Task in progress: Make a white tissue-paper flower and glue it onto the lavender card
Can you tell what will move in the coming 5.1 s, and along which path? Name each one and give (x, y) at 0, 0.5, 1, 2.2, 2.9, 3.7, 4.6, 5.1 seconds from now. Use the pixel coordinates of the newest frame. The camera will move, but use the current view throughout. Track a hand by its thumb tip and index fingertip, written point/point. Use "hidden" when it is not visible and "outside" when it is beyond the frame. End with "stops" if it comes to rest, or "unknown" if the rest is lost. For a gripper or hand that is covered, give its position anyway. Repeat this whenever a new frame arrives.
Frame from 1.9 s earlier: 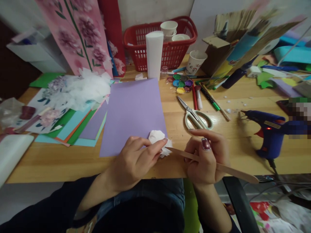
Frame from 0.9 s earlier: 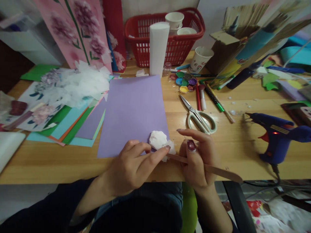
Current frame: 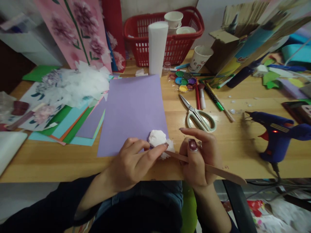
pointed wooden craft stick: (205, 167) (198, 168) (199, 169) (206, 163) (208, 164) (206, 167) stops
left hand: (154, 155)/(164, 145) (156, 156)/(166, 145) (138, 155)/(146, 150) (83, 107)/(83, 105) (89, 106)/(93, 109) (154, 148)/(159, 148) (149, 152)/(156, 153) (158, 162)/(164, 161)
right hand: (188, 143)/(181, 131) (181, 145)/(176, 132) (185, 145)/(177, 134) (201, 139)/(195, 134) (204, 141)/(196, 134) (206, 144)/(195, 137) (204, 144)/(193, 137) (206, 146)/(193, 138)

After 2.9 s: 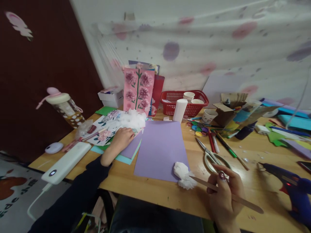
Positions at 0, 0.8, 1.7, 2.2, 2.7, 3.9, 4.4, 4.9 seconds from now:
left hand: (133, 135)/(134, 138) (181, 174)/(184, 175) (179, 174)/(185, 176) (187, 181)/(190, 183) (185, 190)/(192, 193) (184, 180)/(185, 164) (187, 184)/(187, 164) (178, 170)/(177, 154)
right hand: (219, 172)/(213, 168) (221, 174)/(212, 168) (219, 174)/(210, 168) (220, 175)/(210, 169) (223, 175)/(212, 171) (227, 176)/(215, 172) (227, 176)/(215, 171) (221, 175)/(210, 170)

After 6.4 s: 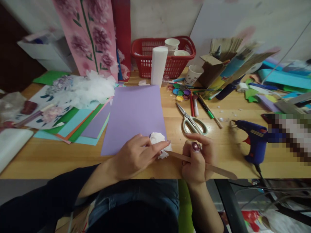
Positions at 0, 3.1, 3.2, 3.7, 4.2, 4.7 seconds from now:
pointed wooden craft stick: (200, 164) (213, 155) (217, 148) (197, 124) (197, 126) (181, 118)
small white tissue piece: hidden hidden hidden (102, 96) (96, 91) (152, 126)
left hand: (157, 150)/(168, 142) (100, 99)/(97, 101) (99, 98)/(97, 101) (100, 99)/(99, 102) (94, 94)/(91, 96) (151, 122)/(152, 108)
right hand: (193, 142)/(186, 137) (196, 127)/(186, 117) (195, 118)/(186, 111) (190, 106)/(184, 104) (189, 109)/(182, 105) (180, 101)/(171, 104)

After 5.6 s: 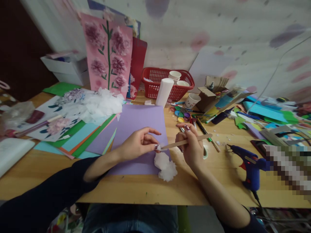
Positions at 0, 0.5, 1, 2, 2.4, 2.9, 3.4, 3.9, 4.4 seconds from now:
pointed wooden craft stick: (187, 142) (191, 141) (191, 141) (187, 142) (187, 143) (189, 145) (195, 147) (195, 149) (196, 143)
left hand: (159, 147)/(160, 136) (159, 149)/(160, 133) (161, 150)/(161, 132) (160, 153)/(162, 135) (162, 156)/(163, 136) (160, 151)/(160, 135) (161, 153)/(161, 136) (161, 155)/(160, 137) (161, 156)/(166, 148)
right hand: (185, 126)/(178, 128) (190, 126)/(182, 127) (189, 126)/(180, 128) (186, 127)/(177, 129) (186, 127)/(177, 129) (189, 128)/(178, 131) (195, 130)/(185, 131) (196, 131)/(186, 132) (197, 127)/(189, 128)

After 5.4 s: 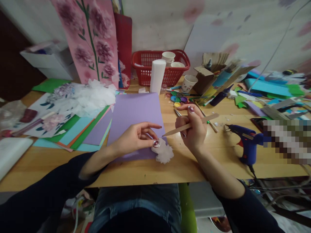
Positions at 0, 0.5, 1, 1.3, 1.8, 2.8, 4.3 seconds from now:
pointed wooden craft stick: (190, 125) (206, 138) (196, 135) (189, 139) (182, 143) (192, 133) (191, 123)
small white tissue piece: (160, 140) (164, 148) (166, 151) hidden hidden hidden hidden
left hand: (158, 144)/(161, 129) (161, 151)/(165, 132) (160, 152)/(172, 140) (159, 158)/(174, 148) (161, 157)/(162, 159) (122, 130)/(121, 138) (106, 110)/(100, 109)
right hand: (189, 108)/(181, 112) (194, 127)/(190, 128) (185, 126)/(179, 124) (175, 133)/(167, 135) (170, 138)/(164, 142) (181, 129)/(180, 131) (191, 108)/(189, 107)

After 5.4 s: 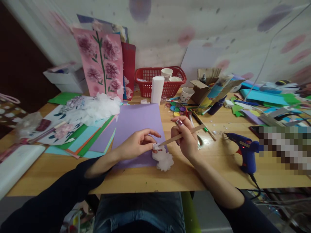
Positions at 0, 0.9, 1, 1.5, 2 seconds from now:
pointed wooden craft stick: (182, 135) (188, 133) (185, 134) (181, 137) (183, 136)
right hand: (178, 121)/(174, 122) (185, 118)/(180, 120) (182, 119)/(176, 122) (176, 122)/(170, 125) (179, 121)/(174, 124)

